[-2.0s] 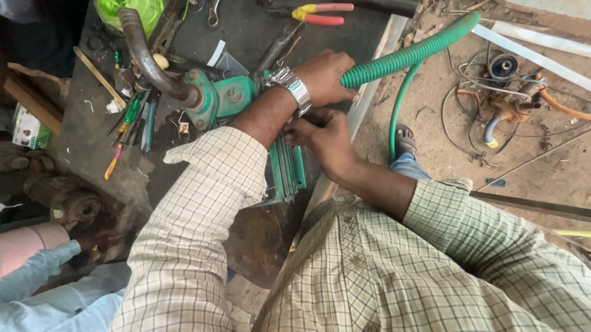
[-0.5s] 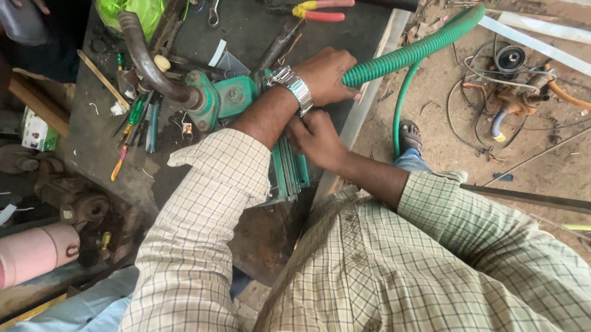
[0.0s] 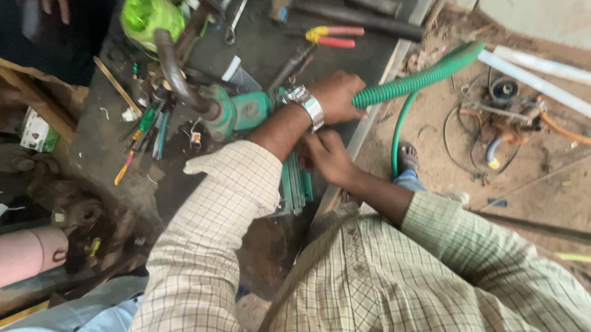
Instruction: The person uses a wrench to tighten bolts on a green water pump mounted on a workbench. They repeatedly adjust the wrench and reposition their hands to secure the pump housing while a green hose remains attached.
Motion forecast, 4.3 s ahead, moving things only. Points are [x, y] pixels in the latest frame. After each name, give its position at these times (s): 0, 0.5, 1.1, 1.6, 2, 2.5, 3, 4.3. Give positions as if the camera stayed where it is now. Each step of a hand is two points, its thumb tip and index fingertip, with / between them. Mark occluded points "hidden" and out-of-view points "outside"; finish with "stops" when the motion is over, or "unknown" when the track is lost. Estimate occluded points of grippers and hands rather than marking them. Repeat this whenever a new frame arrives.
green ribbed hose: [416, 82] [420, 76] [422, 76] [422, 75] [427, 73] [430, 74] [428, 78] [424, 83]
left hand: [364, 117]/[353, 102] [369, 112]/[361, 99] [371, 111]/[366, 93] [369, 112]/[365, 96] [373, 113]/[368, 97] [372, 113]/[371, 100] [371, 116]/[368, 100] [371, 118]/[369, 105]
right hand: [303, 132]/[301, 152] [311, 132]/[307, 141] [306, 130]/[307, 146] [314, 127]/[315, 148] [310, 132]/[310, 148] [314, 132]/[313, 150] [308, 139]/[310, 153] [314, 139]/[314, 154]

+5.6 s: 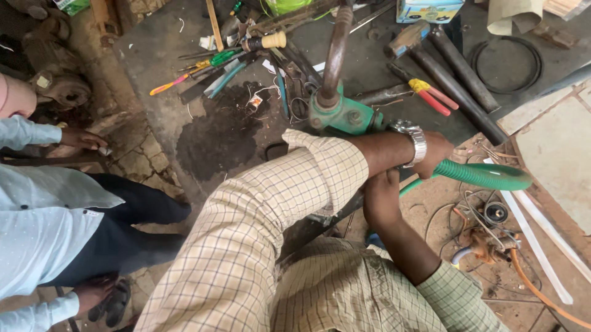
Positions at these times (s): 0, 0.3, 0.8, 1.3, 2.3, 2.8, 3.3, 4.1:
green ribbed hose: [476, 175] [481, 177] [456, 165] [444, 158] [444, 140] [451, 144] stops
left hand: [422, 175]/[429, 166] [423, 176]/[430, 169] [422, 158]/[420, 157] [447, 155]/[438, 160] [445, 133]/[444, 141] [438, 136]/[444, 139] [437, 135]/[441, 137] [436, 137]/[440, 141]
right hand: [376, 162]/[369, 164] [407, 197]/[404, 205] [417, 108]/[416, 111] [380, 115]/[376, 114] [377, 103]/[370, 110] [428, 56]/[423, 49] [453, 39]/[459, 26] [441, 41]/[444, 31]

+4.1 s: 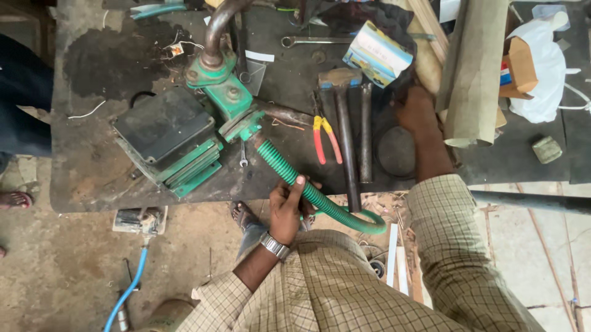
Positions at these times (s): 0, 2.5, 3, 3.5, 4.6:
green ribbed hose: [310, 194] [267, 190] [275, 196] [302, 211] [322, 207]
left hand: [300, 177]/[307, 182] [194, 43]/[185, 38] [238, 78]/[232, 56] [268, 195]/[275, 183] [287, 191]/[297, 186]
right hand: [392, 99]/[399, 93] [259, 202]/[273, 187] [264, 203]/[272, 176] [259, 200]/[280, 191] [249, 164]/[241, 167]

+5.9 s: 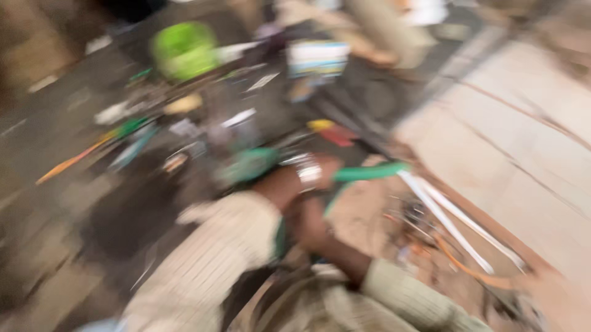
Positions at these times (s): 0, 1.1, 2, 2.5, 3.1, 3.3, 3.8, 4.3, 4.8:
green ribbed hose: [368, 172] [360, 176] [362, 177] [349, 181] [336, 183] [334, 182] [326, 185] [315, 187] [324, 188]
left hand: [329, 182]/[333, 178] [318, 188]/[318, 177] [320, 187]/[320, 176] [319, 193]/[323, 184] [268, 163]/[272, 161] [272, 163]/[275, 158] [276, 153]/[275, 150] [306, 191]/[317, 192] [261, 179]/[268, 175]
right hand: [298, 210]/[297, 203] [277, 194]/[274, 197] [283, 196]/[280, 206] [346, 194]/[339, 173] [340, 195]/[329, 176] [339, 196]/[330, 182] [329, 194]/[322, 181] [322, 183]/[316, 182] [299, 166]/[295, 168]

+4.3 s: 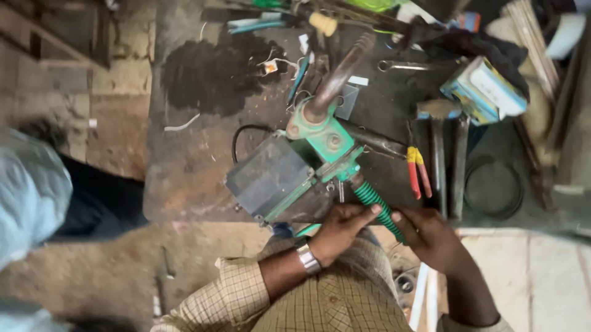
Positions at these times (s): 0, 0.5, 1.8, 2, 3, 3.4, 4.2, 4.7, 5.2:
small open-ended wrench: [341, 191] hidden [385, 155] [394, 150] [391, 144] [384, 149] [373, 151] [384, 145] [403, 143]
left hand: [379, 213]/[383, 221] [358, 164]/[365, 166] [309, 159]/[345, 154] [309, 157]/[344, 152] [312, 156]/[347, 152] stops
right hand: [395, 221]/[391, 213] [392, 185]/[387, 182] [387, 153]/[389, 150] [410, 135]/[407, 127] [394, 149]/[385, 141] [375, 153]/[366, 152] [367, 151]/[380, 136] [385, 145]/[404, 130] [399, 132]/[413, 117]

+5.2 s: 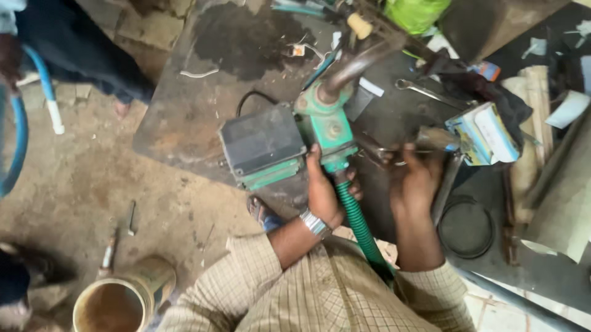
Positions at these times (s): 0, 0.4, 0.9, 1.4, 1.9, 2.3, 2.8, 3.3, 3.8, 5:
small open-ended wrench: [404, 152] [376, 145] [376, 160] [377, 159] [386, 153] [380, 156] [396, 146] [374, 158] [394, 149] [380, 158]
right hand: [403, 142]/[421, 131] [370, 142]/[381, 136] [371, 155]/[384, 150] [374, 158]/[379, 154] [391, 145]/[408, 135] [378, 153]/[394, 145] [398, 144]/[409, 136] [366, 158]/[376, 149] [401, 145]/[414, 137] [378, 159]/[390, 152]

